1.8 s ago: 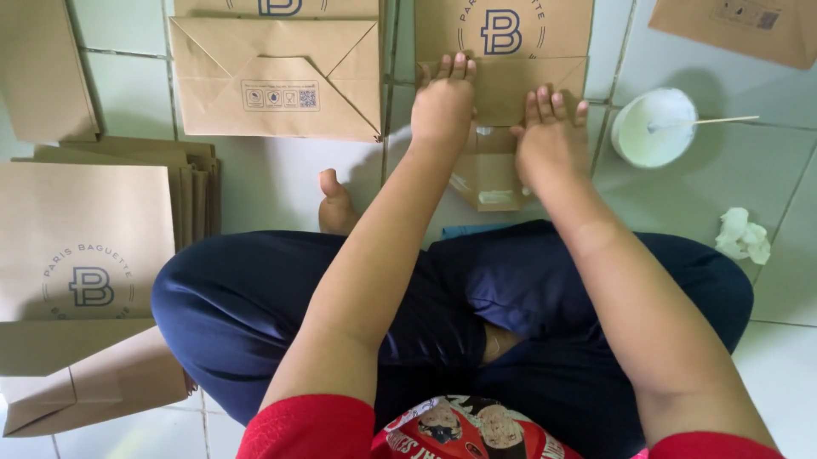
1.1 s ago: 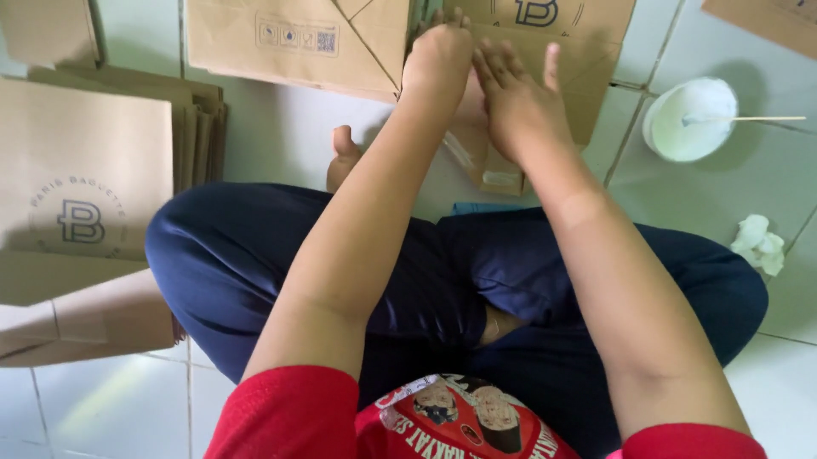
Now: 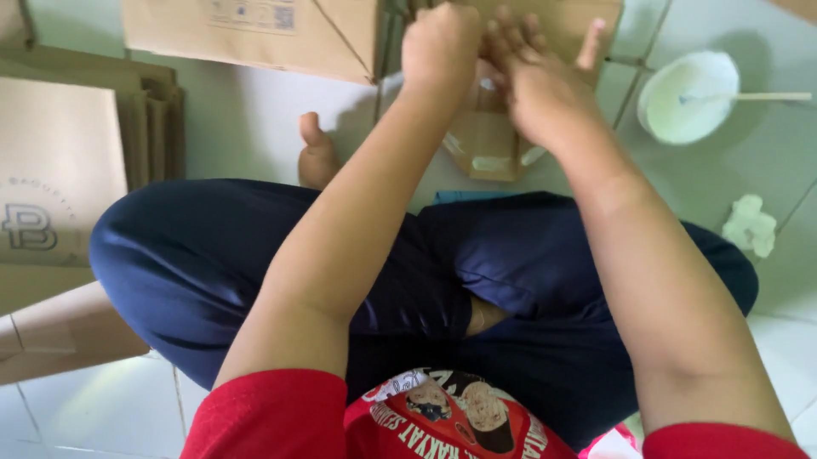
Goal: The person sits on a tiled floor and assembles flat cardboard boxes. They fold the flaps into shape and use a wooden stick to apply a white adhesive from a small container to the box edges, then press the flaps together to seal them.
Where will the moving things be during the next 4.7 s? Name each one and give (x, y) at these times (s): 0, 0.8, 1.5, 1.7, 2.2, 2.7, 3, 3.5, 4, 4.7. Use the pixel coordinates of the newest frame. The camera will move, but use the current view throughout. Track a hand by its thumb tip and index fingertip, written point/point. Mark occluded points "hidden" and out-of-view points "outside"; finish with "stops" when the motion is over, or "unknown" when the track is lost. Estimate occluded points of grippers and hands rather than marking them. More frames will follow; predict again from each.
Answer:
brown paper bag with glued base: (517, 51) (521, 20) outside outside outside outside outside outside outside outside
left hand: (459, 31)/(460, 44) (404, 38)/outside outside outside (469, 46)/outside (502, 100)/(520, 52) (503, 93)/(506, 33) (485, 66)/outside (442, 33)/outside outside
right hand: (497, 65)/(487, 24) (513, 208)/(505, 212) (469, 174)/(473, 125) (463, 127)/(477, 64) (473, 100)/(483, 50) (504, 120)/(546, 82) (522, 147)/(556, 113) (551, 102)/(604, 69) (557, 102)/(614, 79) (591, 37)/outside

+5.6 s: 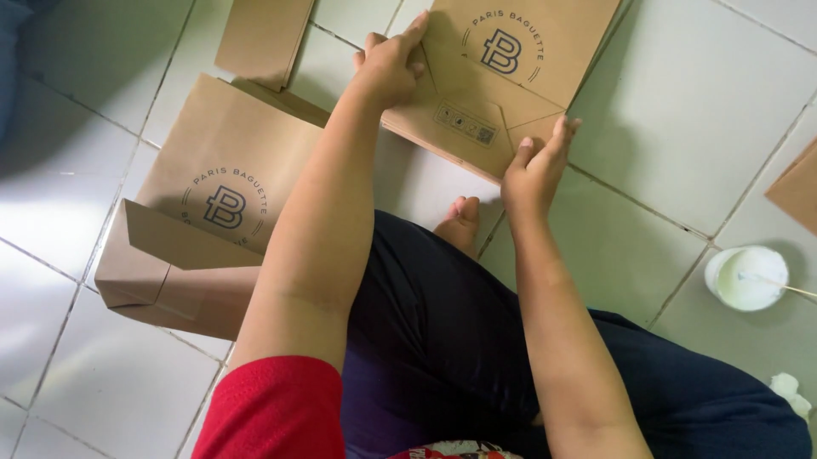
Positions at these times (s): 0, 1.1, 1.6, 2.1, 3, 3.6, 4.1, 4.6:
brown paper bag with glued base: (508, 54) (493, 70) stops
brown paper bag with loose base flaps: (220, 212) (220, 212) (220, 212) (221, 214) (237, 205) stops
left hand: (407, 64)/(423, 16) (259, 150)/(270, 130) outside (159, 291)/(84, 226) (145, 280)/(144, 251) (144, 282)/(143, 237) (141, 288)/(161, 245) (144, 284)/(165, 245)
right hand: (532, 142)/(566, 118) (476, 161)/(496, 116) (173, 392)/(176, 348) (205, 311)/(288, 270) (227, 298)/(257, 279) (239, 294)/(292, 270) (255, 281)/(264, 274) (241, 262)/(266, 251)

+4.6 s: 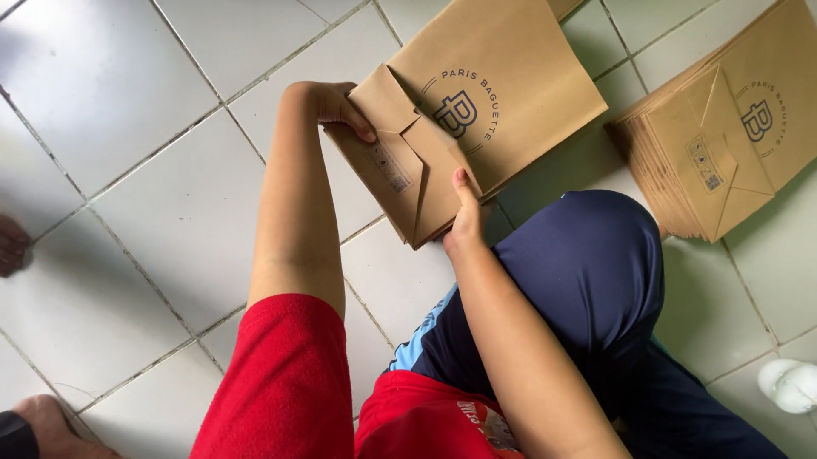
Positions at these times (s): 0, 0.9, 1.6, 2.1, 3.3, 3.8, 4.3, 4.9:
stack of unglued brown paper bags: (460, 117) (441, 101) (739, 88) outside (751, 246) (748, 226) stops
brown paper bag with loose base flaps: (456, 113) (438, 106) outside outside outside outside outside outside
left hand: (371, 140)/(373, 111) (358, 170)/(353, 131) (786, 195)/(754, 82) outside outside/(802, 208) outside/(811, 269) outside (776, 249)/(800, 230)
right hand: (457, 168)/(453, 168) (446, 173)/(491, 174) outside outside outside outside outside (811, 333)/outside

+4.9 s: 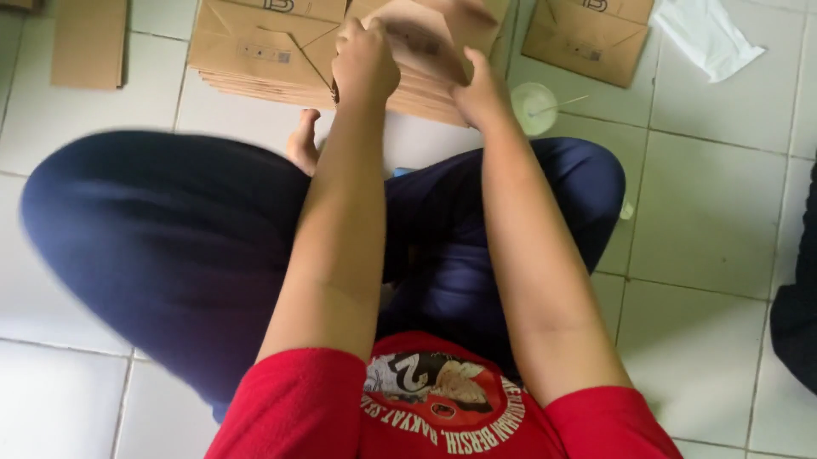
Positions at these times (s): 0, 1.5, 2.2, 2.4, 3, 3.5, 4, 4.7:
brown paper bag with loose base flaps: (428, 32) (446, 13) (443, 9) (446, 19) (442, 22) (443, 27) (438, 16) (435, 18)
left hand: (374, 60)/(375, 33) (415, 89)/(370, 53) (395, 89)/(403, 89) (403, 100)/(401, 100) (417, 87)/(381, 38) (410, 74)/(376, 25) (398, 58)/(376, 26) (381, 28)/(362, 20)
right hand: (459, 86)/(469, 47) (457, 64)/(508, 61) (474, 108)/(461, 99) (463, 107)/(451, 103) (453, 81)/(481, 56) (497, 66)/(502, 44) (433, 50)/(424, 32) (374, 47)/(371, 33)

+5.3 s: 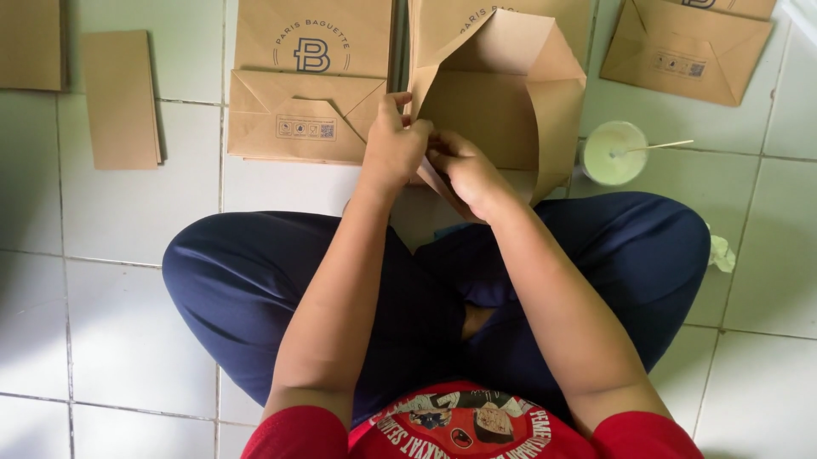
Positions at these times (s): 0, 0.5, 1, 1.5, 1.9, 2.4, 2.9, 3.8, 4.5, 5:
brown paper bag with loose base flaps: (498, 99) (494, 98) (496, 105) (503, 103) (505, 107) (503, 98) (501, 90) (500, 108) stops
left hand: (426, 124)/(408, 99) (409, 130)/(404, 97) (425, 126)/(413, 93) (425, 103)/(420, 79) (430, 98)/(438, 105) (455, 100)/(426, 83) (422, 118)/(413, 77) (396, 147)/(409, 100) (405, 146)/(406, 96) (416, 127)/(408, 95)
right hand: (421, 154)/(412, 136) (426, 165)/(417, 155) (416, 235)/(409, 231) (425, 226)/(457, 236) (465, 301)/(445, 287) (449, 238)/(468, 254) (592, 126)/(607, 77) (550, 121)/(573, 62) (478, 180)/(474, 114) (590, 121)/(579, 120)

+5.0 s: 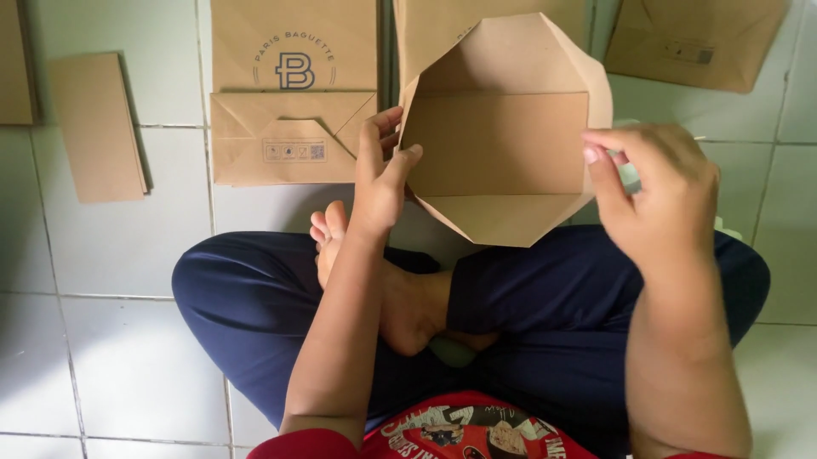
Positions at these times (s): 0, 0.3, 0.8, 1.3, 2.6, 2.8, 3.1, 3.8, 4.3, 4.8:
brown paper bag with loose base flaps: (500, 128) (490, 128) (496, 127) (494, 127) (492, 130) (494, 131) (496, 132) (490, 131) (486, 134) (483, 136)
thin wooden glue stick: (663, 144) (663, 144) (663, 144) (663, 144) (663, 144) (663, 144) (662, 144) (658, 143) (654, 151) (645, 150)
right hand: (602, 142)/(590, 141) (494, 190)/(483, 118) (466, 195)/(441, 108) (482, 194)/(450, 103) (504, 190)/(461, 108) (505, 189)/(461, 110) (594, 110)/(600, 62) (676, 134)/(677, 148) (661, 142)/(655, 154) (653, 145)/(647, 150)

